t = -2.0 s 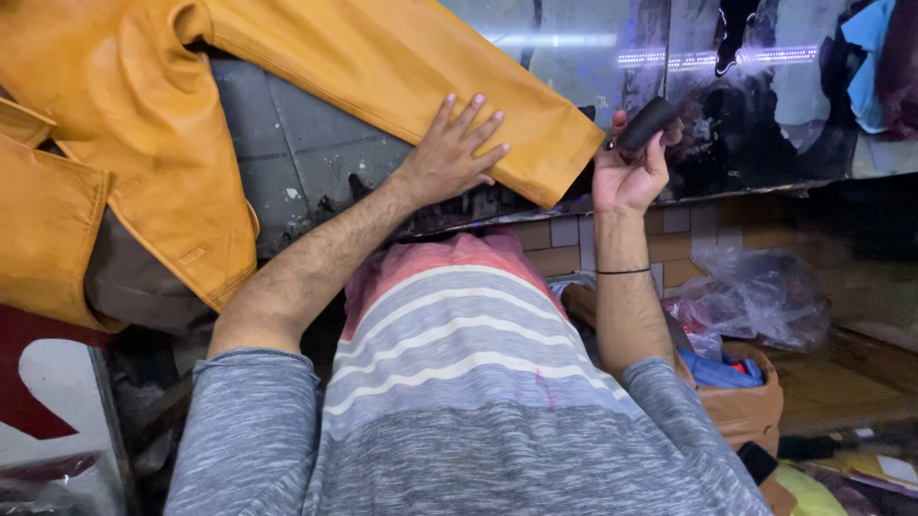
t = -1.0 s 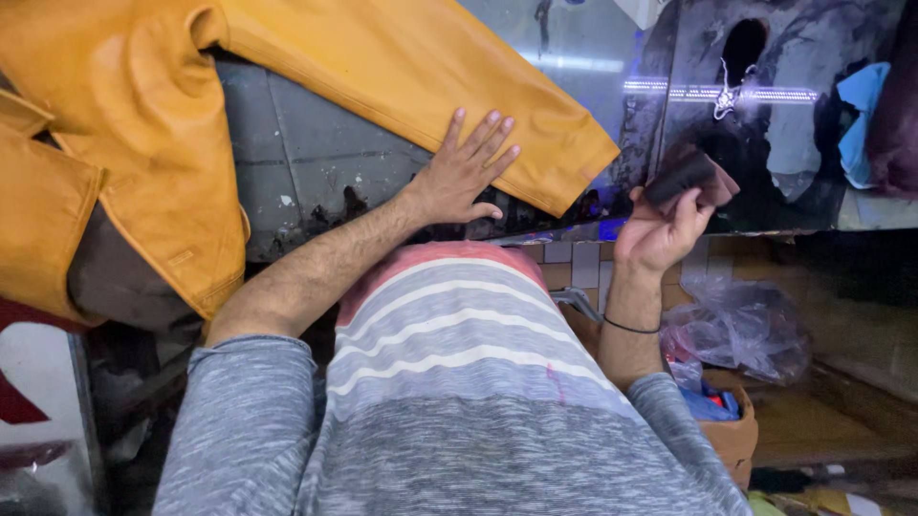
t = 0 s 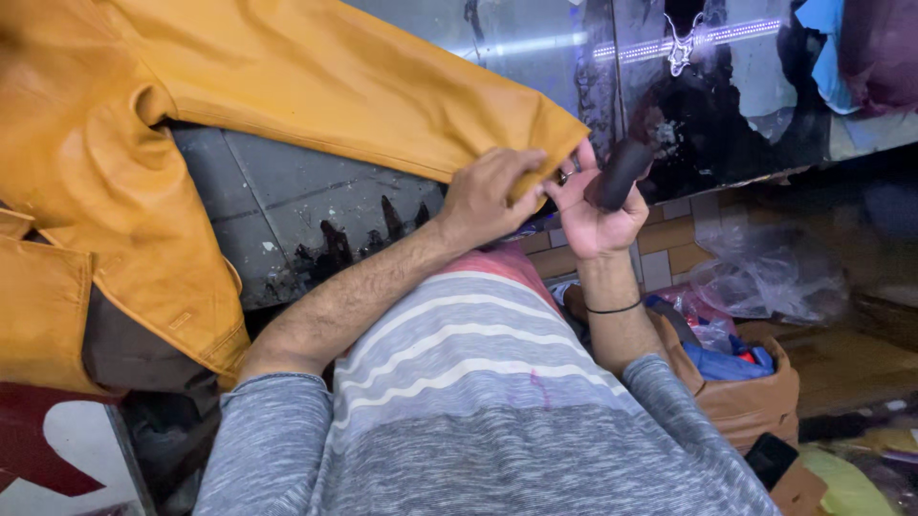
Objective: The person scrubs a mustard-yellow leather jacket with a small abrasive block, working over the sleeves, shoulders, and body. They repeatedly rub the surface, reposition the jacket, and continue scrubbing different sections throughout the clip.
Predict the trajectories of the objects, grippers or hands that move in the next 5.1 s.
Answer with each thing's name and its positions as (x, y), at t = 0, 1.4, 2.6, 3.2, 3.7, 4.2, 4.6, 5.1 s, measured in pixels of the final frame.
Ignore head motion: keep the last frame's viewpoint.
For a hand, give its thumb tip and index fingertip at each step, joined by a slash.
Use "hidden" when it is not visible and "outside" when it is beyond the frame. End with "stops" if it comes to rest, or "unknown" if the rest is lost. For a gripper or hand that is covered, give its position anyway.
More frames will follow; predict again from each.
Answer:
mustard-yellow leather jacket: (86, 129) outside outside outside outside outside outside outside
small dark maroon abrasive block: (622, 173) (510, 161) (490, 168) (507, 168) (389, 170) (193, 172) (193, 161) (191, 173)
left hand: (534, 194)/(537, 156) (60, 14)/outside (119, 56)/outside (212, 147)/(215, 70) (173, 88)/(174, 57) outside outside outside
right hand: (623, 181)/(597, 155) (513, 160)/(515, 141) (494, 174)/(499, 155) (511, 172)/(514, 155) (387, 184)/(383, 156) (191, 180)/(197, 159) (196, 171)/(199, 151) (197, 180)/(202, 160)

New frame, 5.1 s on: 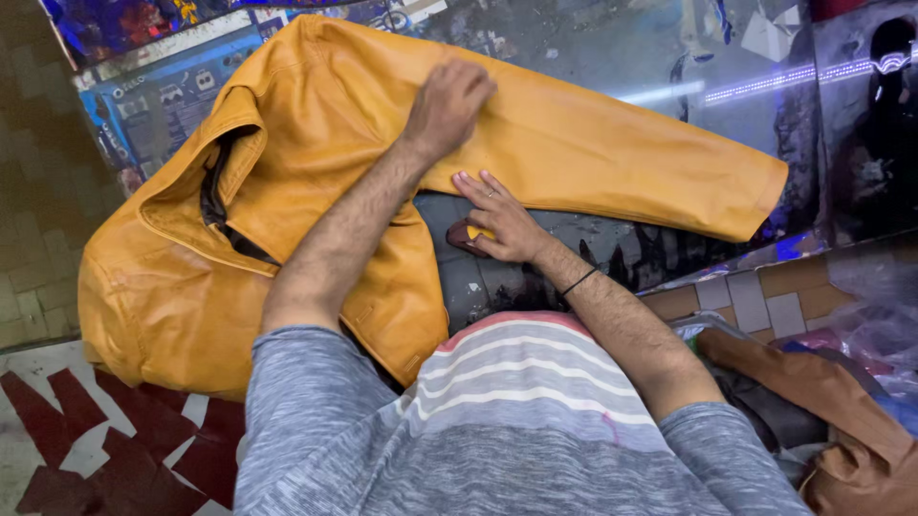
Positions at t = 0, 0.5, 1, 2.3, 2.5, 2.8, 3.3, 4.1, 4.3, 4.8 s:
mustard-yellow leather jacket: (323, 186) (323, 186) (424, 205) (422, 241) stops
small dark maroon abrasive block: (469, 235) (629, 187) (851, 236) (788, 212) (751, 264) (758, 241) (787, 218) (839, 211) (740, 227) (748, 193)
left hand: (478, 101)/(487, 90) (479, 191)/(503, 146) (635, 220)/(664, 191) (724, 259)/(771, 184) (714, 264)/(773, 178) (716, 268)/(777, 176) (718, 269)/(780, 176) (719, 252)/(757, 166) (703, 247)/(730, 163) (700, 251)/(728, 161)
right hand: (474, 240)/(476, 224) (632, 192)/(639, 158) (869, 247)/(869, 219) (788, 227)/(781, 212) (770, 267)/(752, 250) (780, 250)/(763, 232) (794, 228)/(773, 217) (835, 227)/(833, 207) (762, 226)/(756, 210) (762, 205)/(748, 192)

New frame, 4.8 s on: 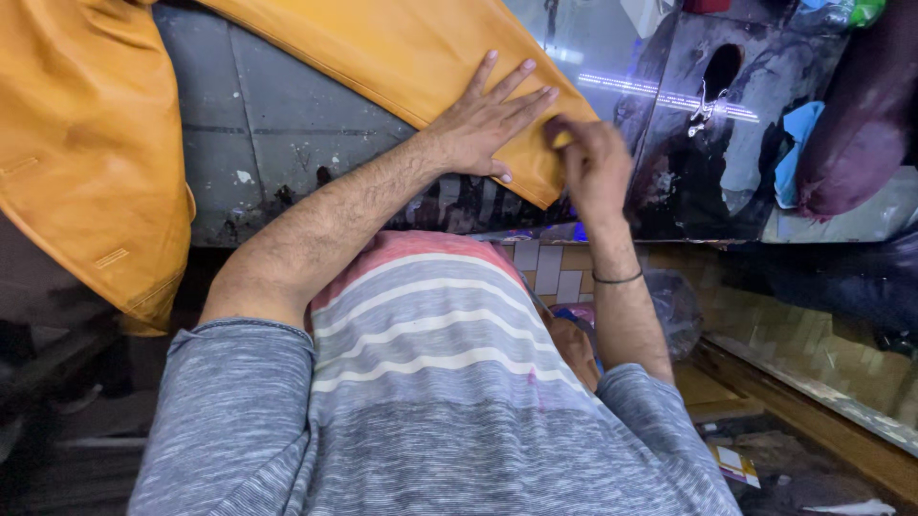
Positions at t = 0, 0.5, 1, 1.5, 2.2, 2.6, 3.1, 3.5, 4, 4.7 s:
small dark maroon abrasive block: (558, 133) (527, 173) (589, 138) (570, 159) (563, 151) (652, 145) (699, 147) (689, 184) (702, 201) (715, 207)
left hand: (500, 186)/(551, 92) (505, 186)/(551, 93) (495, 183)/(552, 96) (501, 187)/(553, 117) (513, 194)/(565, 105) (522, 190)/(562, 123) (529, 195)/(561, 131) stops
right hand: (565, 149)/(559, 131) (549, 185)/(548, 167) (590, 152)/(593, 133) (586, 171)/(583, 154) (575, 166)/(566, 144) (654, 155)/(667, 136) (703, 150)/(714, 140) (690, 184)/(702, 184) (696, 199)/(709, 192) (698, 216)/(715, 204)

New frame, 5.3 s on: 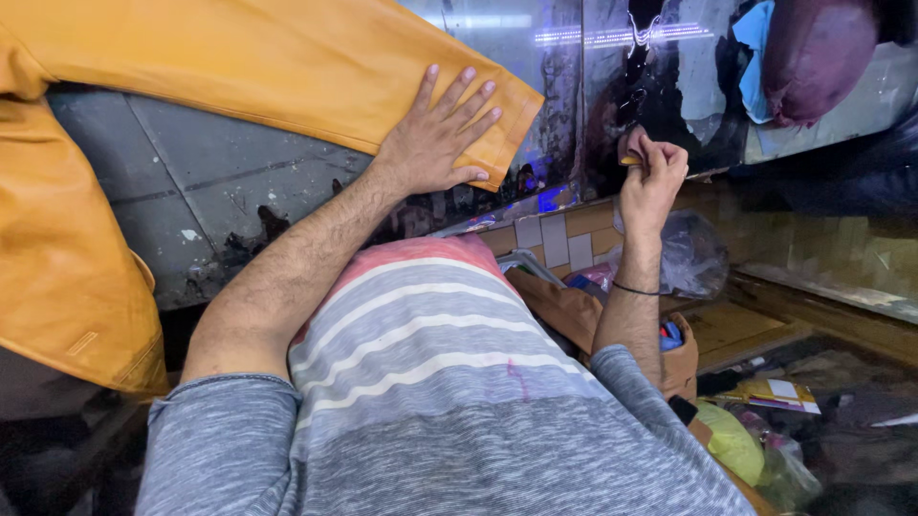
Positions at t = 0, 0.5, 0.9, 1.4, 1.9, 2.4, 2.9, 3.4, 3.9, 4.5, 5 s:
small dark maroon abrasive block: (633, 148) (671, 137) (626, 143) (622, 172) (647, 146) (620, 155) (622, 141) (645, 181) (621, 169) (511, 135) (499, 154)
left hand: (485, 181)/(496, 111) (485, 182)/(495, 112) (486, 182)/(497, 113) (485, 181)/(495, 112) (484, 183)/(493, 115) (480, 190)/(503, 128) (472, 185)/(500, 135) (336, 81)/(365, 25) (351, 115)/(375, 55) (274, 112)/(274, 17) (339, 44)/outside
right hand: (634, 163)/(640, 139) (672, 154)/(683, 137) (646, 156)/(640, 141) (634, 168)/(619, 158) (656, 150)/(653, 140) (631, 159)/(635, 149) (630, 156)/(629, 145) (646, 184)/(654, 179) (612, 163)/(620, 158) (516, 133)/(524, 121) (511, 160)/(518, 147)

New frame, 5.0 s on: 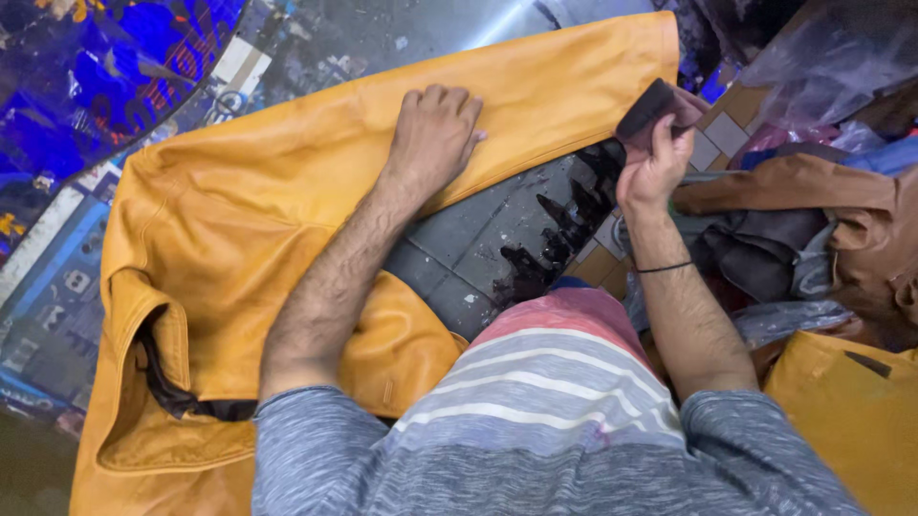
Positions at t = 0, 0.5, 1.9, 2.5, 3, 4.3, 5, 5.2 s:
mustard-yellow leather jacket: (273, 265) (265, 245) (250, 241) (254, 241) (248, 238) (244, 238) stops
small dark maroon abrasive block: (658, 115) (647, 88) (569, 46) (612, 23) (524, 83) (533, 52) (384, 154) (406, 82)
left hand: (481, 140)/(471, 104) (495, 46)/(484, 34) (486, 40)/(477, 38) (486, 42)/(477, 37) (439, 38)/(427, 33) (399, 56)/(385, 38) (383, 53)/(371, 52) (379, 52)/(368, 51)
right hand: (675, 113)/(676, 93) (652, 91)/(656, 72) (568, 73)/(561, 52) (599, 55)/(594, 28) (538, 98)/(534, 72) (543, 72)/(533, 42) (407, 130)/(396, 115) (416, 106)/(398, 85)

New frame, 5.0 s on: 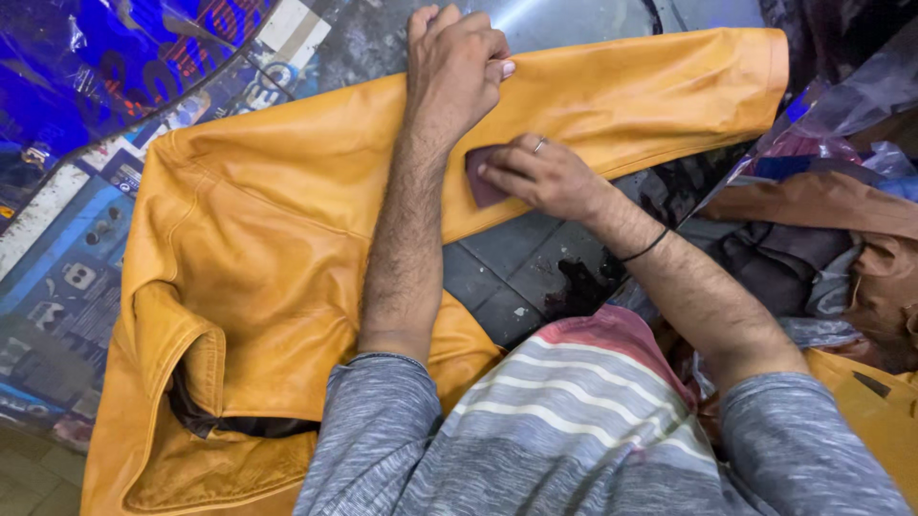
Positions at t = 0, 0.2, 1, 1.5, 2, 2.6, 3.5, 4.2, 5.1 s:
mustard-yellow leather jacket: (308, 265) (311, 258) (303, 251) (313, 258) (319, 263) (327, 286) (318, 285) (320, 285) (326, 278)
small dark maroon abrasive block: (489, 175) (531, 97) (605, 150) (617, 107) (656, 114) (570, 92) (529, 126) (487, 189) (451, 195)
left hand: (515, 64)/(502, 61) (512, 62)/(499, 59) (514, 57)/(498, 55) (512, 63)/(496, 59) (502, 69)/(487, 49) (442, 109)/(422, 103) (434, 107)/(419, 106) stops
right hand: (518, 149)/(512, 134) (535, 125)/(522, 101) (608, 175)/(598, 154) (620, 134)/(607, 118) (677, 142)/(673, 115) (575, 112)/(559, 85) (553, 130)/(534, 114) (506, 201)/(478, 189) (482, 201)/(461, 186)

